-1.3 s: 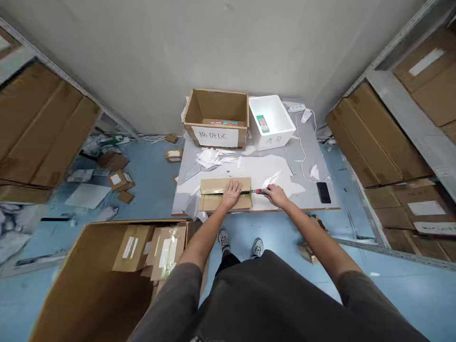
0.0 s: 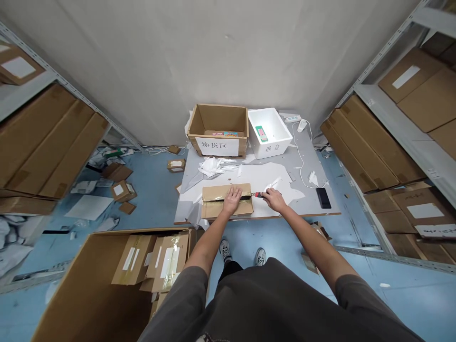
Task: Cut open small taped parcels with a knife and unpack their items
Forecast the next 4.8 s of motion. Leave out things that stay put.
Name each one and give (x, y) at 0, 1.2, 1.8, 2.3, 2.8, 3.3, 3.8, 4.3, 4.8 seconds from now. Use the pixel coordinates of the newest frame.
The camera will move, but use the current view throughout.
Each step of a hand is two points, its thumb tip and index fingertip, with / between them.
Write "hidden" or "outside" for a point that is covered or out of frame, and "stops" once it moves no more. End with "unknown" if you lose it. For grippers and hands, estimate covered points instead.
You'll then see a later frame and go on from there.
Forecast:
small taped cardboard parcel: (227, 200) (226, 199) (225, 199) (226, 200) (226, 199) (227, 200) (236, 196) (242, 193) (238, 192)
red and black utility knife: (261, 195) (260, 193) (261, 194) (261, 193) (259, 191) (267, 185) (262, 197) (267, 198) (263, 212)
left hand: (236, 196)/(241, 189) (236, 195)/(239, 188) (237, 195)/(238, 186) (238, 195)/(239, 188) (239, 196)/(240, 189) (224, 200)/(223, 186) (235, 194)/(225, 185) (235, 206)/(243, 197) (240, 219)/(248, 202)
right hand: (262, 198)/(259, 195) (264, 196)/(260, 194) (264, 197)/(260, 194) (262, 196)/(258, 193) (263, 194)/(260, 192) (269, 188)/(266, 186) (261, 194)/(262, 193) (266, 197)/(266, 195) (261, 212)/(260, 205)

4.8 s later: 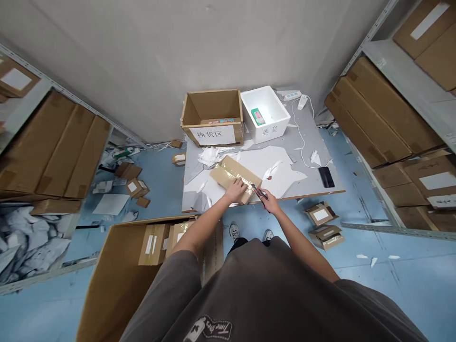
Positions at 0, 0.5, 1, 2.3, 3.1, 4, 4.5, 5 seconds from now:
small taped cardboard parcel: (236, 179) (229, 185) (229, 186) (228, 183) (229, 184) (233, 184) (234, 183) (242, 183)
red and black utility knife: (261, 196) (262, 193) (263, 198) (261, 187) (275, 189) (271, 182) (267, 187) (267, 187)
left hand: (240, 204)/(247, 188) (246, 204)/(245, 184) (246, 204)/(245, 185) (245, 183)/(247, 175) (230, 199)/(231, 178) (235, 200)/(230, 180) (227, 202)/(220, 182) (242, 206)/(232, 191)
right hand: (259, 196)/(258, 190) (260, 193)/(257, 189) (259, 196)/(257, 192) (263, 191)/(260, 188) (273, 189)/(274, 189) (269, 182)/(271, 183) (249, 193)/(256, 178) (255, 190)/(258, 175)

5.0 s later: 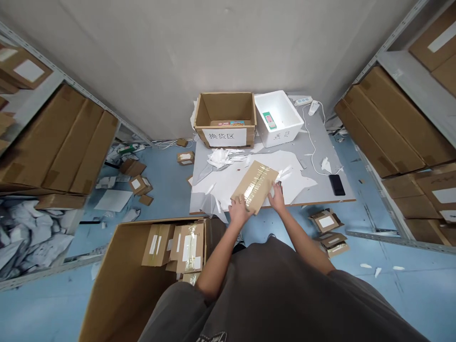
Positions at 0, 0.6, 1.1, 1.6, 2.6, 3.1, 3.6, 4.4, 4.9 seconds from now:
small taped cardboard parcel: (254, 187) (250, 183) (252, 181) (245, 183) (237, 183) stops
red and black utility knife: (276, 188) (276, 188) (276, 188) (276, 188) (276, 188) (281, 189) (282, 188) (246, 169) hidden
left hand: (254, 210)/(243, 194) (247, 208)/(242, 193) (246, 204)/(238, 193) unknown
right hand: (267, 194)/(270, 180) (258, 209)/(258, 193) (249, 204)/(242, 192) (257, 204)/(260, 187) (244, 207)/(237, 200) (278, 196)/(278, 186) (280, 194)/(284, 185) (245, 173)/(244, 161) (234, 180)/(229, 167)

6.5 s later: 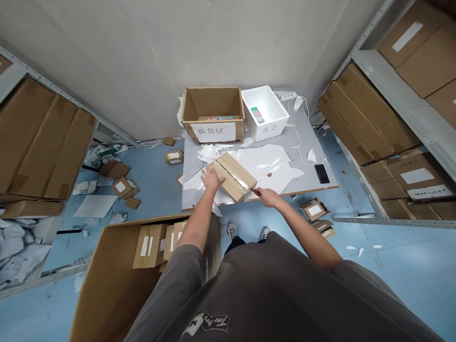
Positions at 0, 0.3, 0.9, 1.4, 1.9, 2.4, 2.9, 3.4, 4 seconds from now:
red and black utility knife: (257, 192) (266, 192) (273, 184) (262, 186) (267, 194) (274, 185) (262, 184) (266, 181) (273, 180)
left hand: (226, 178)/(217, 169) (233, 199)/(245, 186) (248, 200)/(249, 184) (248, 200)/(249, 183) (250, 198)/(248, 183) (246, 183)/(249, 172) (246, 182)/(246, 175) (246, 182)/(246, 176) (232, 182)/(230, 169)
right hand: (261, 198)/(256, 191) (267, 196)/(263, 186) (272, 184)/(270, 181) (264, 186)/(262, 189) (267, 192)/(264, 195) (272, 181)/(270, 182) (263, 188)/(261, 184) (264, 184)/(262, 180) (274, 177)/(271, 177)

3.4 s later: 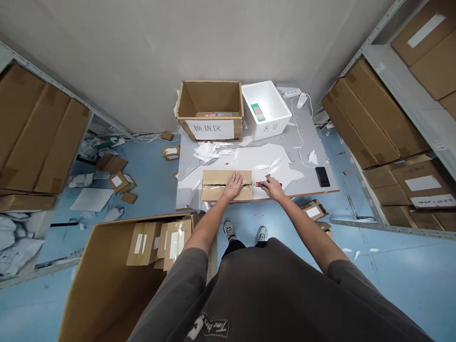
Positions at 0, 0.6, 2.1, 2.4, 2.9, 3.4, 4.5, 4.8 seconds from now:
red and black utility knife: (263, 184) (270, 185) (253, 177) (249, 195) (231, 171) (259, 180) (252, 191) (255, 193)
left hand: (243, 184)/(243, 177) (228, 184)/(227, 170) (229, 203)/(225, 183) (229, 209)/(231, 187) (246, 201)/(228, 187) (235, 204)/(240, 187) (234, 200)/(240, 184) (236, 196)/(239, 183)
right hand: (261, 186)/(259, 183) (271, 181)/(269, 180) (252, 180)/(251, 180) (248, 192)/(247, 192) (232, 170)/(234, 172) (258, 175)/(258, 175) (253, 191)/(251, 194) (254, 193)/(254, 196)

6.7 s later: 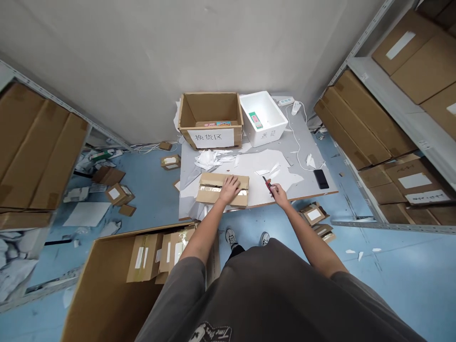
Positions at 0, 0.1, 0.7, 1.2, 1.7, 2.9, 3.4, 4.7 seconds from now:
red and black utility knife: (270, 187) (274, 189) (276, 184) (275, 178) (276, 184) stops
left hand: (239, 189)/(240, 184) (237, 189)/(237, 184) (229, 206)/(232, 189) (230, 202)/(230, 187) (230, 201)/(232, 186) (225, 215)/(224, 206) (230, 198)/(224, 202) (215, 224)/(215, 221)
right hand: (271, 185)/(269, 186) (276, 182)/(273, 186) (277, 179)/(276, 183) (274, 176)/(273, 175) (240, 185)/(240, 178) (240, 184)/(247, 185) (235, 194)/(242, 201) (220, 182)/(215, 172)

